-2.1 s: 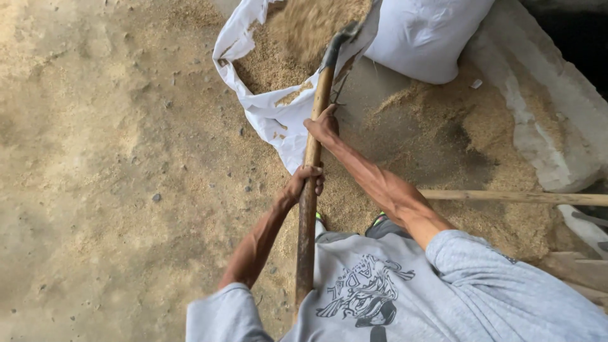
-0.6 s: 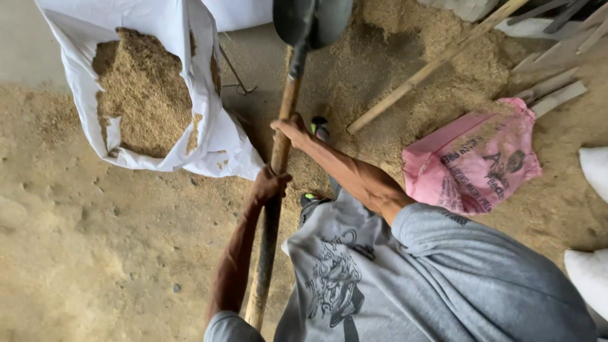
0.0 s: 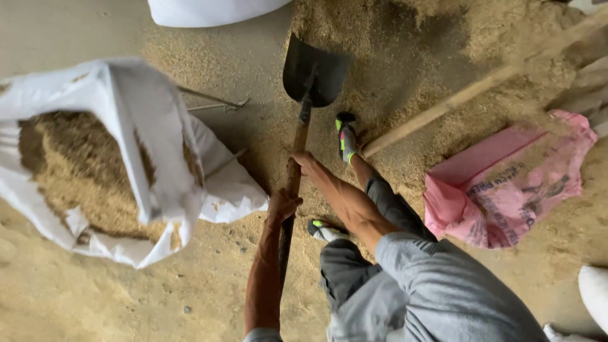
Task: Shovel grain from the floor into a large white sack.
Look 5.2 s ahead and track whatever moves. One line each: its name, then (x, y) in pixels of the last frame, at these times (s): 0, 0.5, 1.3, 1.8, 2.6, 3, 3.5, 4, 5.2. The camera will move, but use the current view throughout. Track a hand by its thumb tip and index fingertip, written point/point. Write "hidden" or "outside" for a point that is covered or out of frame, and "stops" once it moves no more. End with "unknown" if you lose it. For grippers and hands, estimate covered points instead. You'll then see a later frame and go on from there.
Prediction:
wooden-handled metal shovel: (298, 150) (325, 77) (360, 35) (365, 36) (350, 142) (259, 309) outside outside (358, 157)
left hand: (301, 202)/(291, 199) (323, 117)/(312, 116) (357, 90)/(342, 90) (362, 85)/(348, 86) (358, 223)/(344, 206) outside outside outside (359, 198)/(351, 198)
right hand: (285, 157)/(289, 159) (312, 84)/(314, 88) (347, 47)/(349, 51) (352, 44)/(354, 47) (329, 139)/(337, 146) (238, 288)/(247, 273) outside/(224, 318) outside/(222, 340) (343, 148)/(343, 152)

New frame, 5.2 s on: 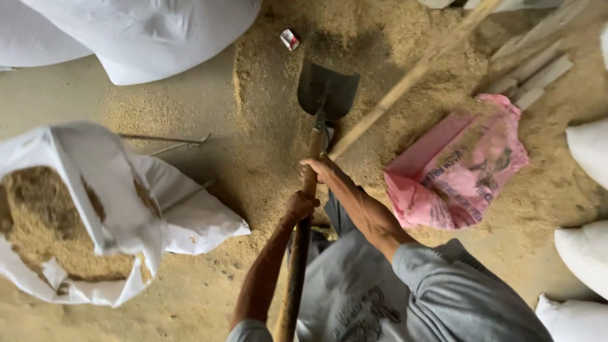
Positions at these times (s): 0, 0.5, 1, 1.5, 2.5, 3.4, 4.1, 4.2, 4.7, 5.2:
wooden-handled metal shovel: (313, 166) (320, 119) (329, 94) (328, 85) (262, 206) outside outside outside outside outside
left hand: (318, 204)/(312, 206) (326, 151)/(317, 152) (337, 129)/(327, 130) (336, 121)/(325, 122) (282, 267)/(271, 252) outside outside outside outside outside
right hand: (299, 161)/(300, 165) (309, 126)/(312, 127) (318, 87)/(320, 91) (318, 84)/(321, 87) (246, 185)/(253, 188) outside/(173, 340) outside outside outside outside

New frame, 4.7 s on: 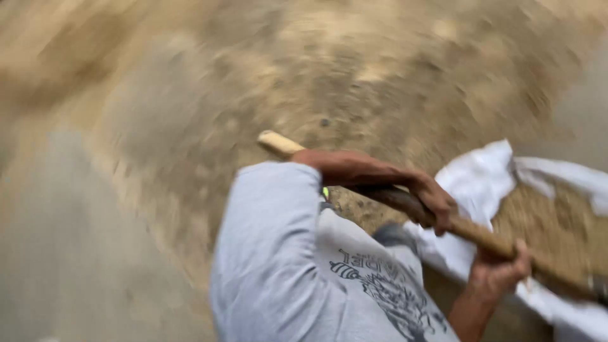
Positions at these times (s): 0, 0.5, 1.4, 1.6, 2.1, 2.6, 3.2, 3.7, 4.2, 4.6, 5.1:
wooden-handled metal shovel: (485, 239) (549, 298) (474, 239) (493, 213) (592, 140) outside outside outside outside outside outside
open white sack of grain: (532, 223) (532, 223) (532, 223) (532, 223) (532, 223) (532, 223) (532, 223) (532, 223) (532, 223) (532, 223) (556, 271)
left hand: (443, 240)/(438, 236) (492, 209)/(497, 222) (520, 240)/(522, 245) (535, 222)/(539, 230) outside outside outside outside outside outside outside
right hand: (522, 251)/(519, 245) (547, 271)/(544, 268) (448, 249)/(450, 247) (469, 221)/(472, 220) (540, 170)/(541, 165) outside outside outside outside outside (585, 258)/(558, 254)

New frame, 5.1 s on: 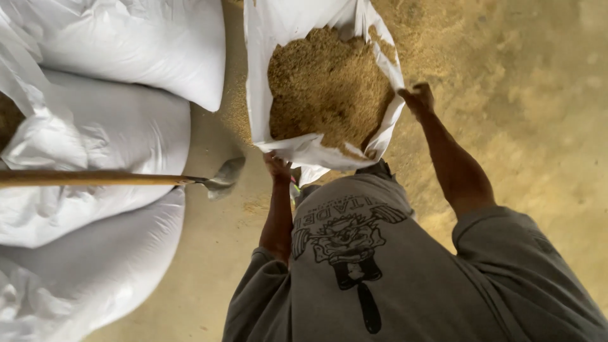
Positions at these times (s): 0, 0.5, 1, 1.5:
open white sack of grain: (325, 85) (328, 94) (344, 95) (348, 96)
left hand: (267, 151)/(271, 147) (322, 137)/(312, 148) (318, 157)/(327, 164) (325, 160)/(320, 166)
right hand: (394, 96)/(410, 92) (401, 62)/(401, 64) (421, 37)/(420, 44) (421, 42)/(409, 49)

